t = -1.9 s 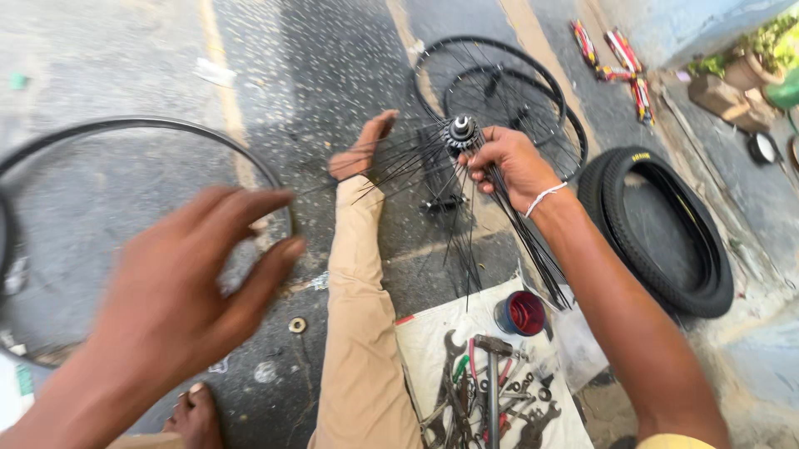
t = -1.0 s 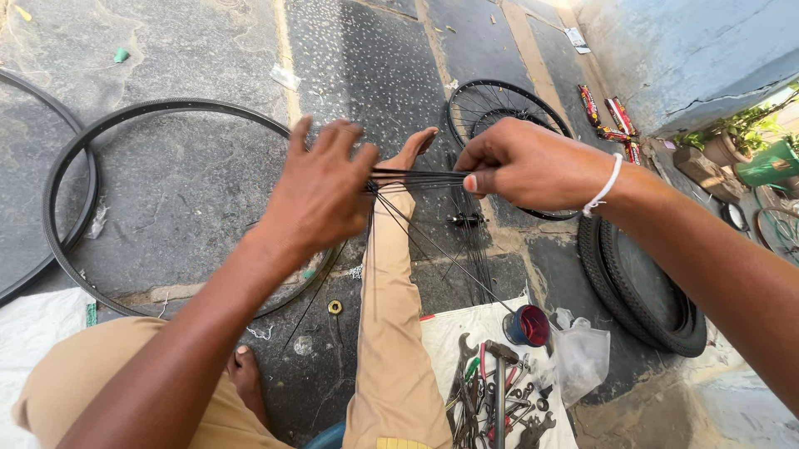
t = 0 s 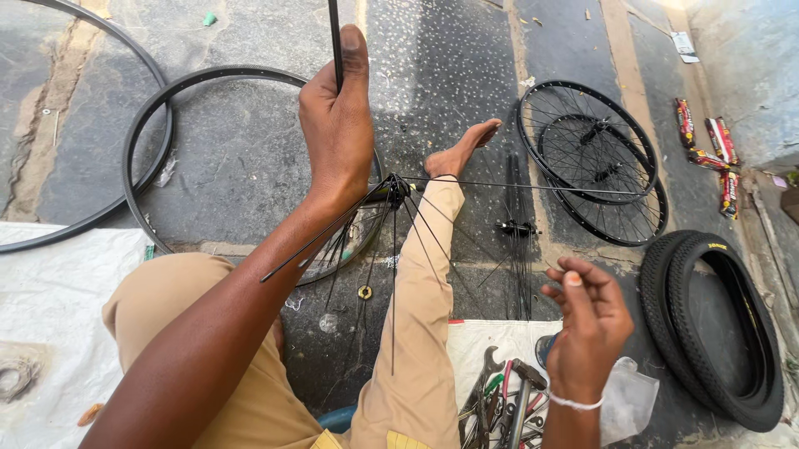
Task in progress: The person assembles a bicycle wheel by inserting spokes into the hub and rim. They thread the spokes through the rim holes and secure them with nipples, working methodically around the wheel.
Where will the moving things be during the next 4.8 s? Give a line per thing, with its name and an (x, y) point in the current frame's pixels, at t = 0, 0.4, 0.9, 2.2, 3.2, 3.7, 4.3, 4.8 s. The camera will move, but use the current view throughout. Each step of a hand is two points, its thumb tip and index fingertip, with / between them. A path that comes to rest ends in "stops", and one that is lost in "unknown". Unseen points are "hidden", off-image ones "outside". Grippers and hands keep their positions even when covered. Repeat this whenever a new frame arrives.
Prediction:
black wheel hub with spokes: (381, 191) (385, 190) (388, 197) (385, 199) (381, 204) (388, 209) (385, 219) (394, 220)
left hand: (352, 47)/(356, 115) (394, 63)/(390, 124) (434, 90)/(426, 133) (412, 70)/(411, 127) (400, 73)/(399, 138) (419, 82)/(413, 141) (430, 108)/(415, 139) (419, 108)/(409, 149)
right hand: (571, 277)/(571, 265) (438, 272)/(453, 237) (458, 160)/(469, 123) (433, 234)/(430, 211) (364, 283)/(364, 266) (479, 224)/(495, 192) (446, 313)/(433, 282) (478, 258)/(420, 261)

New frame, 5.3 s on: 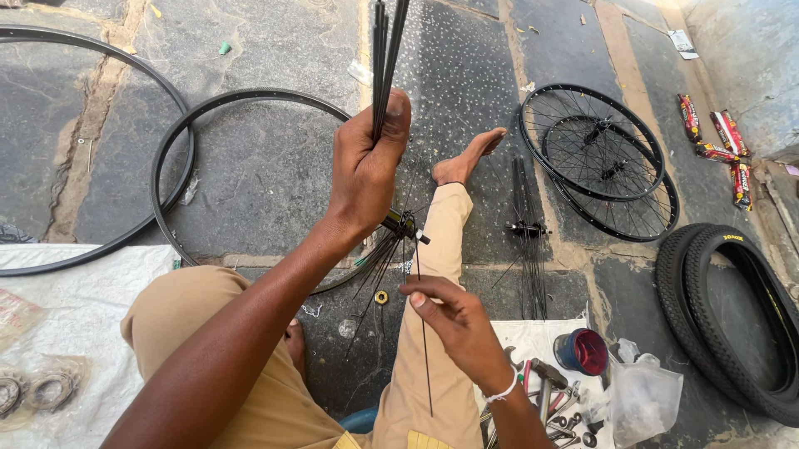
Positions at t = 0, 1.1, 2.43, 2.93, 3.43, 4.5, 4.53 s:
black wheel hub with spokes: (393, 222) (410, 245) hidden hidden hidden (303, 307) (300, 307)
left hand: (396, 107)/(398, 154) (336, 95)/(367, 173) unknown
right hand: (416, 297)/(404, 289) (539, 238)/(487, 171) outside outside (561, 358)/(489, 338) (420, 266)/(362, 216) (419, 267)/(360, 216)

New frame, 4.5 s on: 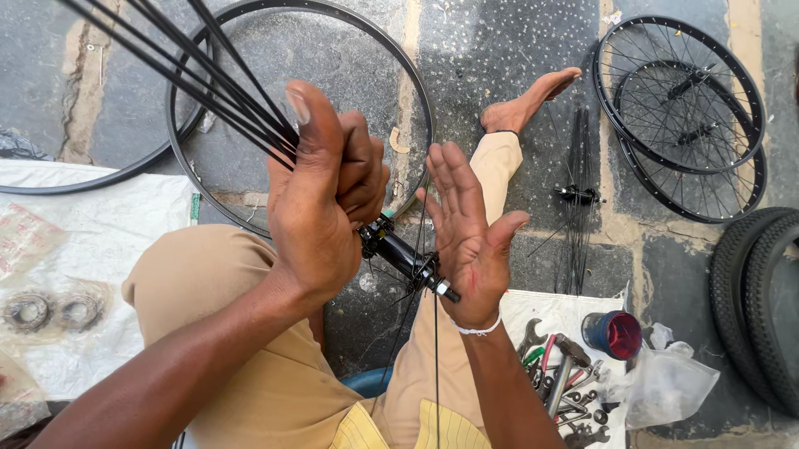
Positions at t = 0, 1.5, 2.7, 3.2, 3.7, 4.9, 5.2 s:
black wheel hub with spokes: (399, 253) (409, 221) (392, 182) (417, 235) (407, 233) (599, 332) (606, 344)
left hand: (291, 101)/(325, 186) (371, 48)/(376, 141) (327, 102)/(377, 118) (457, 123)/(461, 170) (406, 95)/(442, 146) (214, 140)/(196, 149) (204, 132)/(188, 142)
right hand: (529, 221)/(451, 147) (421, 298)/(427, 259) (405, 198)/(411, 198) (475, 196)/(459, 181) (425, 243)/(402, 235) outside/(724, 379) outside/(741, 392)

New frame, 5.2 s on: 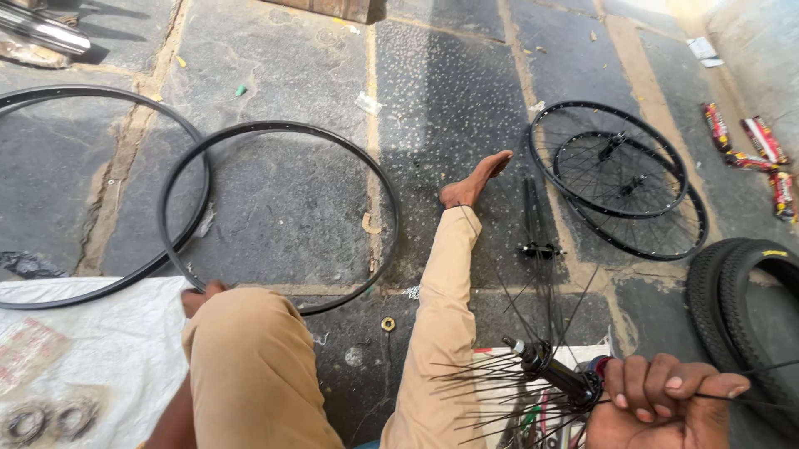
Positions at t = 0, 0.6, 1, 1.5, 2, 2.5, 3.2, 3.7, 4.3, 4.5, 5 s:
black wheel hub with spokes: (558, 374) (487, 277) (436, 284) (421, 287) (401, 310) (387, 306) (390, 294) (375, 288) (366, 258) (363, 246) (354, 215)
black bicycle rim: (278, 218) (284, 119) (317, 212) (313, 162) (324, 197) (323, 207) (336, 232) (338, 243) (342, 228) (336, 219) (348, 203)
left hand: (200, 246)/(186, 256) (331, 201)/(309, 210) (334, 167)/(313, 158) (348, 173)/(325, 162) (369, 192)/(350, 196) (374, 211)/(353, 191) (379, 246)/(366, 223) (374, 212)/(383, 245) (361, 238)/(364, 264) (352, 226)/(360, 255) (353, 221)/(364, 251)
right hand: (746, 382)/(673, 395) (603, 249)/(560, 267) (513, 242)/(484, 258) (483, 248)/(459, 267) (430, 245)/(416, 270) (403, 242)/(393, 269) (397, 232)/(390, 256) (392, 223)/(377, 238) (440, 297)/(440, 292) (435, 299)/(441, 286) (434, 295)/(434, 286)

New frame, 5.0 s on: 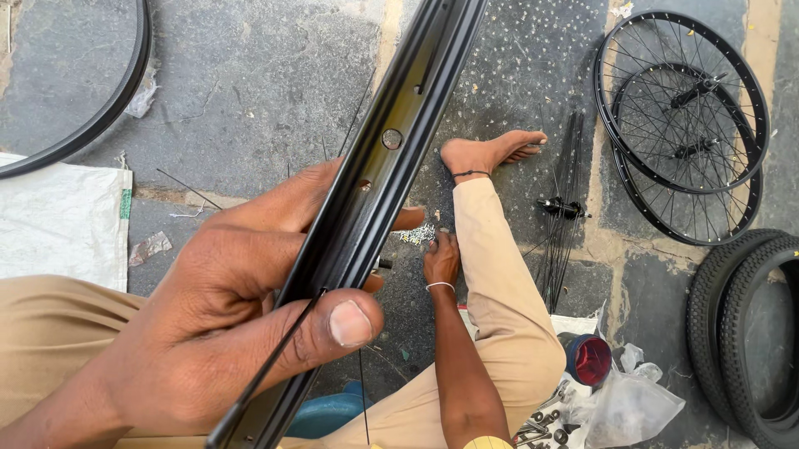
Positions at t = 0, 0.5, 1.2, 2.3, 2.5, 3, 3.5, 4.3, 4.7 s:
black wheel hub with spokes: (365, 263) (356, 262) (357, 265) (258, 325) (244, 333) (239, 337) (245, 336) (253, 331) (251, 333)
black bicycle rim: (356, 206) (343, 211) (343, 206) (360, 310) (345, 302) (343, 307) (354, 310) stops
silver spoke nipple: hidden hidden hidden (565, 60) (530, 73) hidden hidden (533, 110) (520, 95)
left hand: (361, 314)/(371, 327) (354, 313)/(360, 328) (364, 309)/(370, 332) (426, 351)/(418, 330) (419, 360)/(427, 325) (422, 367)/(427, 342) (428, 368)/(418, 345) stops
right hand: (433, 242)/(435, 231) (445, 233)/(441, 234) (434, 241)/(439, 237) (599, 91)/(585, 56) (564, 79)/(533, 52) (521, 86)/(564, 113) (485, 92)/(570, 126) (475, 127)/(541, 121) (497, 90)/(568, 125)

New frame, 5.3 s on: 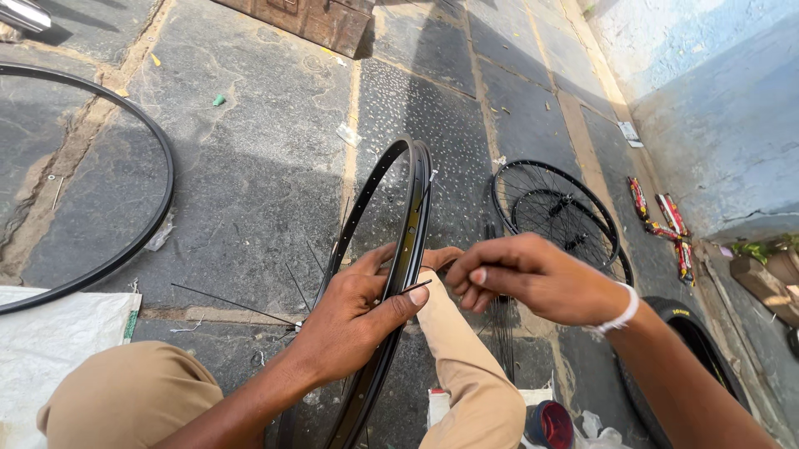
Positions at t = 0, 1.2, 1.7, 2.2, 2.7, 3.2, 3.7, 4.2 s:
black wheel hub with spokes: (306, 328) (290, 336) (289, 337) (290, 333) (284, 335) (284, 339) (284, 335) (290, 325)
black bicycle rim: (366, 297) (339, 321) (340, 324) (338, 322) (332, 323) (330, 325) (329, 325) (355, 308)
silver spoke nipple: (433, 175) (425, 175) (429, 181) (424, 177) (417, 175) (418, 180) (417, 180) (425, 175)
silver spoke nipple: hidden (438, 275) (430, 279) (429, 279) (420, 275) (427, 276) (420, 275) hidden
left hand: (420, 299)/(424, 300) (418, 293)/(420, 303) (421, 299)/(421, 307) (421, 293)/(423, 303) (417, 295)/(413, 311) (418, 294)/(414, 308) (416, 290)/(409, 311) (416, 283)/(412, 280)
right hand: (480, 283)/(463, 291) (446, 286)/(436, 257) (427, 289)/(449, 273) (417, 298)/(447, 275) (414, 282)/(451, 274) (426, 265)/(457, 267) (417, 269)/(430, 253) (416, 265)/(440, 247)

